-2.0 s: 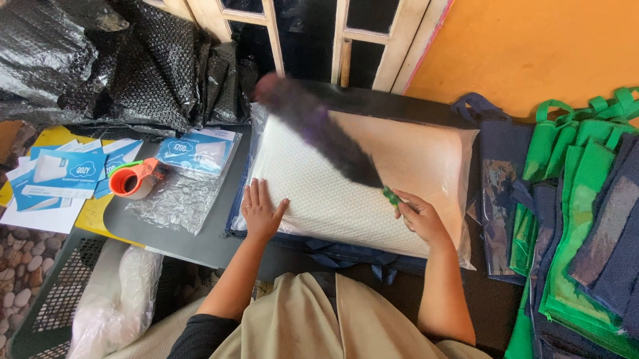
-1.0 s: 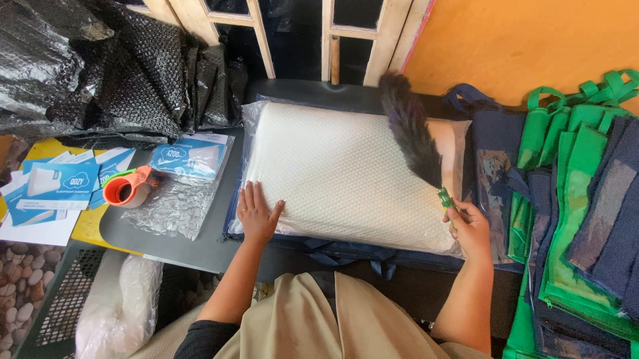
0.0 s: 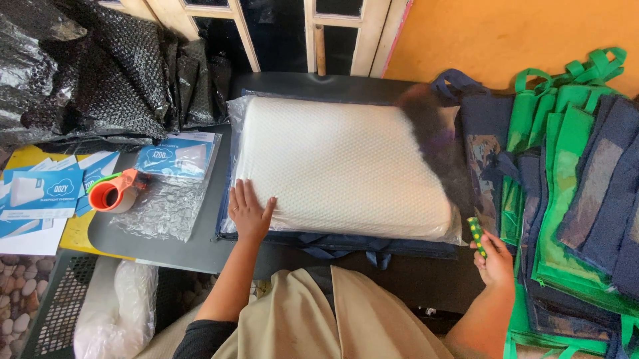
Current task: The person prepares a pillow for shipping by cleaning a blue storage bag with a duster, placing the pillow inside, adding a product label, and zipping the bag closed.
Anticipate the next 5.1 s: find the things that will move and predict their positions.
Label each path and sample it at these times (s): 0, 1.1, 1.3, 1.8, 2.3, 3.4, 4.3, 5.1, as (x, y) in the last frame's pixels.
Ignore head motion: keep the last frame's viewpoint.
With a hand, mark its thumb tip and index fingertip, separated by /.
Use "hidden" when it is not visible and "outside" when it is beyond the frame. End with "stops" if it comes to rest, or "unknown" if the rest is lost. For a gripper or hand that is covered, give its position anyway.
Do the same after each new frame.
black feather duster with green handle: (449, 168) (414, 188) (508, 159) (513, 166) (513, 166) (513, 166) (513, 166) (475, 118)
white pillow in plastic wrap: (344, 168) (344, 168) (344, 168) (344, 168) (357, 204) (339, 169) (345, 157) (355, 173)
left hand: (274, 198)/(247, 181) (273, 200)/(247, 182) (270, 199)/(246, 182) (247, 209)/(234, 201) (157, 224)/(181, 206) (279, 250)/(228, 234) (233, 203)/(227, 193) (248, 215)/(232, 203)
right hand: (483, 235)/(481, 227) (476, 239)/(473, 228) (507, 227)/(515, 220) (455, 218)/(453, 215) (578, 247)/(526, 213) (437, 225)/(443, 222) (454, 210)/(454, 208) (467, 203)/(472, 191)

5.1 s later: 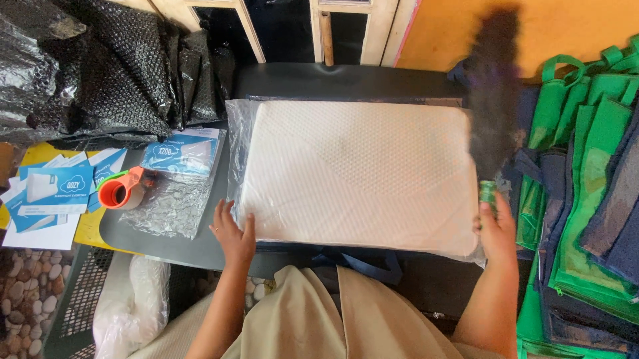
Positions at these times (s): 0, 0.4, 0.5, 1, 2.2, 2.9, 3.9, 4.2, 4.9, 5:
black feather duster with green handle: (491, 125) (331, 152) (363, 126) (338, 134) (410, 144) (336, 209) (482, 166) (417, 208) (480, 175) (515, 178)
left hand: (249, 216)/(234, 203) (275, 213)/(245, 196) (275, 213)/(245, 196) (274, 212)/(246, 195) (296, 201)/(276, 180) (296, 206)/(277, 180) stops
right hand: (481, 206)/(486, 193) (401, 183)/(399, 172) (400, 173)/(399, 161) (393, 181)/(393, 171) (459, 207)/(457, 196) (427, 219)/(421, 210) (513, 229)/(506, 222) (499, 248)/(489, 241) (523, 248)/(518, 247) (532, 244)/(528, 246)

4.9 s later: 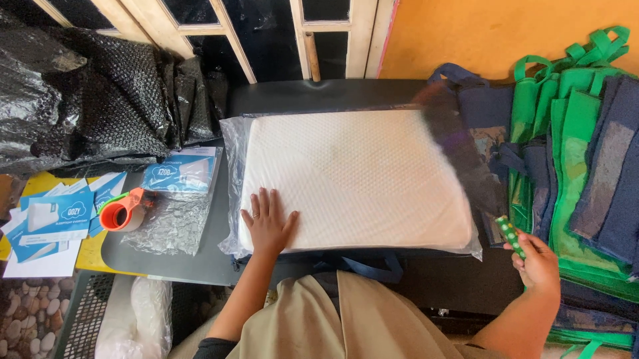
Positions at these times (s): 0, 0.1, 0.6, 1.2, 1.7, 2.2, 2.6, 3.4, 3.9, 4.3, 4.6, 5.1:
black feather duster with green handle: (469, 170) (502, 169) (516, 164) (471, 168) stops
white pillow in plastic wrap: (352, 179) (352, 179) (352, 179) (356, 180) (369, 189) (359, 178) (355, 179) (349, 179) (402, 254) (424, 311) (420, 311) (421, 349)
navy storage bag with clear window: (352, 259) (352, 259) (352, 259) (352, 259) (352, 259) (352, 259) (352, 259) (352, 259) (294, 171) (328, 178) (331, 179) (331, 173)
left hand: (295, 213)/(273, 190) (294, 213)/(272, 190) (281, 213)/(263, 194) (232, 222)/(237, 227) (228, 203)/(224, 183) (265, 211)/(260, 210) (265, 211)/(259, 209) (264, 213)/(251, 206) (255, 242)/(255, 237) (303, 280)/(330, 266) (318, 275)/(343, 261) (335, 212)/(333, 213)
right hand: (519, 236)/(514, 236) (527, 232)/(524, 233) (539, 230)/(540, 228) (485, 216)/(475, 221) (494, 181)/(519, 157) (429, 197)/(446, 183) (395, 226)/(429, 208) (329, 233)/(330, 251) (452, 330)/(447, 336) (363, 287)/(426, 301) (374, 291)/(421, 294) outside

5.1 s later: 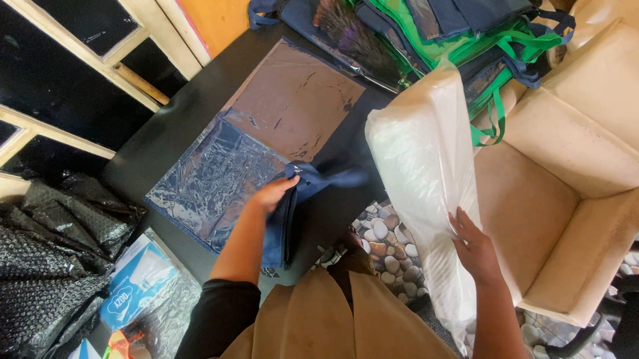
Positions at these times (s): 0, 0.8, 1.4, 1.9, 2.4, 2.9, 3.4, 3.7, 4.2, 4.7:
white pillow in plastic wrap: (429, 189) (406, 214) (383, 191) (339, 164) (324, 163) (320, 152) (311, 146) (312, 141) (308, 150) (308, 182)
navy storage bag with clear window: (260, 160) (267, 150) (259, 151) (244, 144) (239, 135) (235, 141) (237, 132) (243, 131) (259, 117) (259, 140)
left hand: (292, 180)/(291, 184) (245, 150)/(277, 169) (316, 228)/(304, 206) (262, 243)/(257, 240) (254, 232)/(248, 228) (249, 218)/(250, 214) (243, 230)/(233, 229) (238, 236)/(231, 239) (213, 224)/(210, 232) (223, 225)/(212, 229)
right hand: (453, 237)/(448, 216) (365, 231)/(364, 216) (326, 159)/(331, 156) (300, 113)/(302, 113) (287, 257)/(265, 235) (267, 205)/(251, 187) (241, 212)/(230, 182) (294, 176)/(287, 146) (353, 72)/(350, 59) (371, 108)/(368, 109)

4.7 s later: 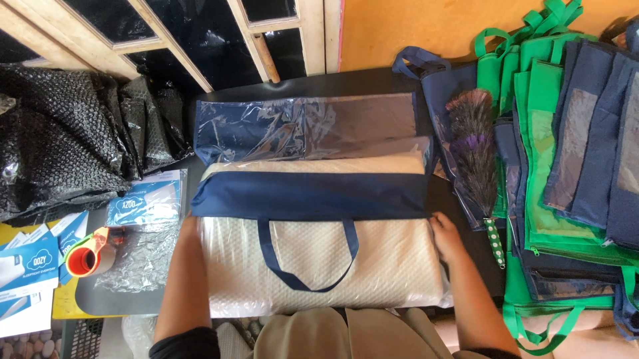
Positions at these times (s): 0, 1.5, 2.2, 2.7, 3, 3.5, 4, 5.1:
white pillow in plastic wrap: (319, 234) (312, 222) (319, 195) (313, 176) stops
navy storage bag with clear window: (313, 165) (309, 199) (320, 190) (316, 181) (315, 181) (318, 183) stops
left hand: (229, 210)/(220, 206) (192, 294)/(193, 285) (223, 262)/(213, 270) (211, 249)/(208, 251) (210, 258)/(202, 254) (233, 281)/(215, 260) (227, 262)/(219, 255) (227, 255)/(208, 229)
right hand: (431, 214)/(428, 212) (446, 264)/(448, 252) (432, 232)/(444, 224) (426, 227)/(441, 232) (413, 235)/(425, 238) (328, 265)/(341, 253) (350, 296)/(352, 278) (330, 290)/(330, 284)

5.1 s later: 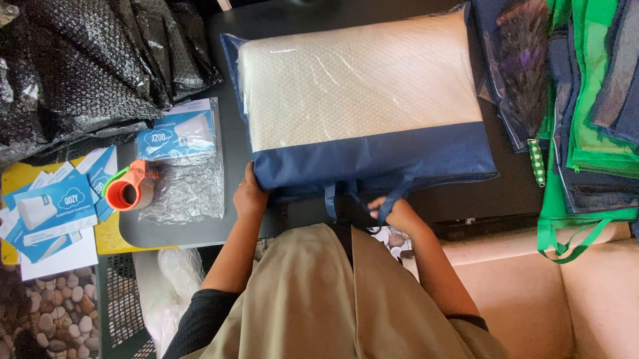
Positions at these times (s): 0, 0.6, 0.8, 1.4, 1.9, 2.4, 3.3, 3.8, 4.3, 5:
white pillow in plastic wrap: (361, 103) (361, 103) (361, 103) (351, 100) stops
navy storage bag with clear window: (361, 113) (362, 113) (364, 111) (352, 110) (364, 107) (368, 105) (356, 108) (355, 108) (357, 112) (346, 114)
orange tape dispenser: (131, 189) (131, 189) (131, 189) (131, 189) (126, 191) (87, 219) stops
blue QOZY label card: (176, 139) (176, 139) (176, 139) (176, 139) (176, 139) (176, 139) (176, 139) (173, 139) (177, 148) (139, 216)
clear plastic sleeve of labels: (181, 166) (181, 166) (181, 166) (181, 166) (181, 166) (181, 166) (180, 171) (183, 167) (183, 170) (159, 166)
left hand: (269, 188)/(249, 162) (271, 192)/(251, 165) (265, 186)/(250, 165) (245, 198)/(244, 167) (160, 210)/(136, 200) (121, 226)/(103, 228) (172, 197)/(165, 189) (185, 150)/(189, 156) (189, 160)/(188, 164) (182, 220)/(173, 228)
right hand: (377, 215)/(376, 210) (413, 211)/(410, 203) (414, 170)/(420, 167) (407, 175)/(416, 172) (394, 177)/(400, 176) (396, 181)/(402, 176) (392, 182)/(399, 178) (390, 183)/(397, 180) (390, 184)/(396, 182) (314, 198)/(309, 193)

